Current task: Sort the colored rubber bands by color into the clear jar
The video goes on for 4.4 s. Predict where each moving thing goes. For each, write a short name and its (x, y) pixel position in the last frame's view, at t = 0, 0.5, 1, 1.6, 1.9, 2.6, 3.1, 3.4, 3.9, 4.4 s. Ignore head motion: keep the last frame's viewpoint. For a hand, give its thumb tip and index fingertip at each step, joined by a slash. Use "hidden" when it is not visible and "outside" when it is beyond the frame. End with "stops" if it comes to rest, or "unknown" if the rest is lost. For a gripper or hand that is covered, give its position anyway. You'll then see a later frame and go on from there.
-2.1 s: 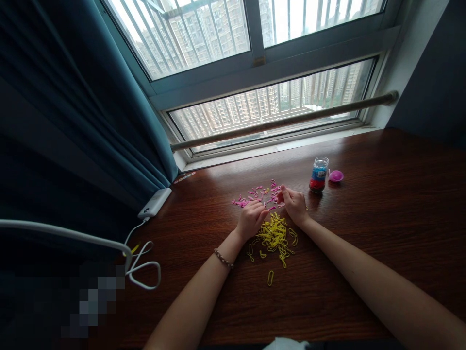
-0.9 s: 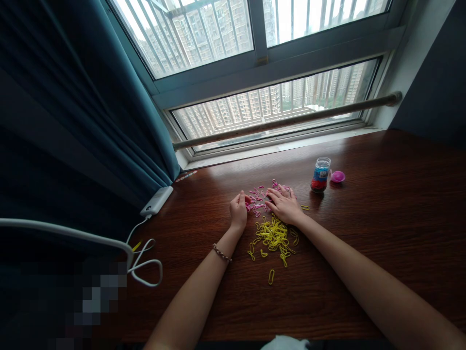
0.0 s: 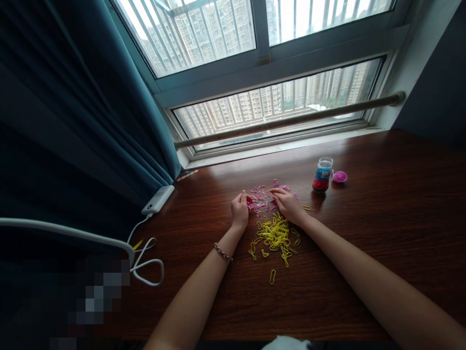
left hand: (244, 191)/(253, 201) (244, 194)/(243, 193) (252, 199)/(252, 192) (252, 194)/(257, 196) (257, 196)/(263, 201) (259, 196)/(261, 193) (266, 204)/(271, 195) (261, 202)/(260, 195) (259, 194)/(255, 184) (279, 200)/(282, 191)
right hand: (274, 196)/(267, 194) (283, 189)/(279, 202) (285, 188)/(279, 190) (276, 195)/(270, 198) (275, 194)/(269, 194) (277, 193)/(276, 185) (277, 194)/(271, 186) (275, 198)/(269, 194) (276, 196)/(269, 195) (287, 187)/(281, 185)

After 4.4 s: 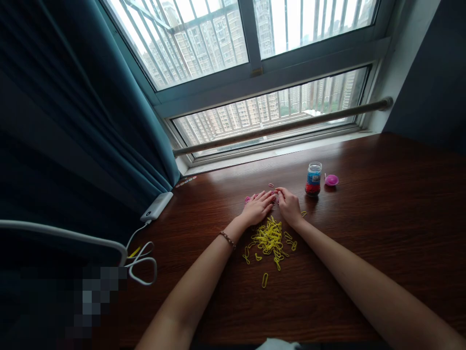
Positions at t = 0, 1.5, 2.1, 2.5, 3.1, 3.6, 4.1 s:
left hand: (273, 205)/(277, 195) (247, 206)/(254, 207) (244, 204)/(252, 205) (239, 204)/(242, 205) (245, 209)/(246, 207) stops
right hand: (280, 191)/(275, 189) (268, 200)/(265, 206) (277, 193)/(273, 200) (279, 193)/(275, 198) (278, 199)/(273, 191) (278, 197)/(274, 193) (281, 190)/(278, 204)

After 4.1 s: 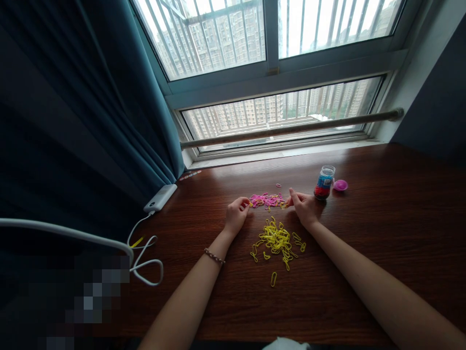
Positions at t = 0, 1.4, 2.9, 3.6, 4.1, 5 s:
left hand: (250, 205)/(251, 205) (256, 207)/(260, 202) (259, 206)/(256, 218) (255, 203)/(257, 209) (258, 206)/(262, 206) (259, 205)/(263, 206)
right hand: (292, 190)/(287, 205) (284, 193)/(282, 209) (291, 189)/(285, 201) (288, 193)/(280, 201) (283, 195)/(279, 203) (281, 197)/(276, 209)

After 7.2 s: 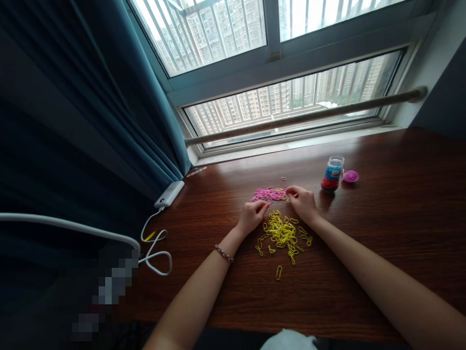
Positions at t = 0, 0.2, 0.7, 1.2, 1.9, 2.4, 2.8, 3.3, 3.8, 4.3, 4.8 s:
left hand: (269, 206)/(269, 209) (269, 206)/(269, 209) (268, 205)/(268, 208) (268, 204)/(269, 208) (263, 200)/(263, 205) (256, 203)/(255, 206) (256, 223)/(255, 222) (265, 204)/(267, 206) (259, 199)/(260, 200) stops
right hand: (289, 193)/(285, 193) (291, 192)/(285, 190) (289, 196)/(286, 194) (279, 200)/(278, 193) (285, 197)/(277, 196) (289, 193)/(282, 192) (290, 195)/(283, 194) (292, 191)/(285, 188) (286, 196)/(278, 190) (287, 195)/(280, 192) (279, 203)/(274, 204)

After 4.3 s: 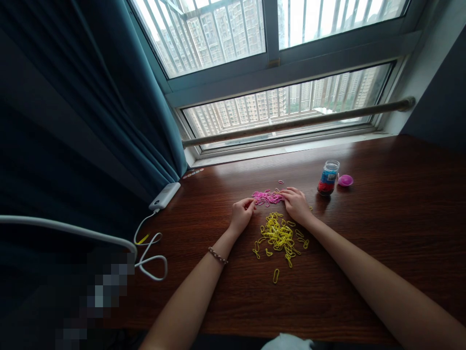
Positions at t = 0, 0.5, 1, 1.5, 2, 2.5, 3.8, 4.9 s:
small yellow loop: (256, 254) (256, 254) (256, 254) (258, 254) (262, 235) hidden hidden hidden
left hand: (256, 202)/(258, 204) (255, 203)/(257, 204) (253, 211)/(253, 212) (256, 253)/(258, 245) (266, 235)/(264, 234) (259, 225)/(258, 224) (261, 222)/(261, 220) (279, 277)/(282, 273)
right hand: (284, 198)/(277, 195) (277, 206)/(271, 207) (302, 206)/(300, 203) (293, 215)/(291, 209) (298, 207)/(297, 206) (305, 249)/(305, 242) (300, 235)/(300, 234) (293, 234)/(292, 230)

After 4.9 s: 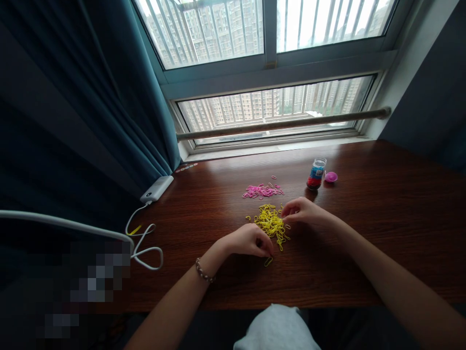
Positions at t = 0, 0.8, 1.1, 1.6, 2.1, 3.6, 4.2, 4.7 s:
left hand: (271, 258)/(273, 255) (251, 208)/(252, 207) (248, 216)/(247, 217) (257, 213)/(258, 213) (261, 239)/(258, 233) (252, 211)/(253, 213) (257, 212)/(260, 204) (263, 214)/(266, 207)
right hand: (284, 222)/(283, 219) (285, 208)/(283, 207) (287, 209)/(286, 211) (284, 214)/(284, 213) (280, 216)/(276, 211) (282, 231)/(283, 231) (281, 241)/(281, 240) (276, 214)/(273, 210)

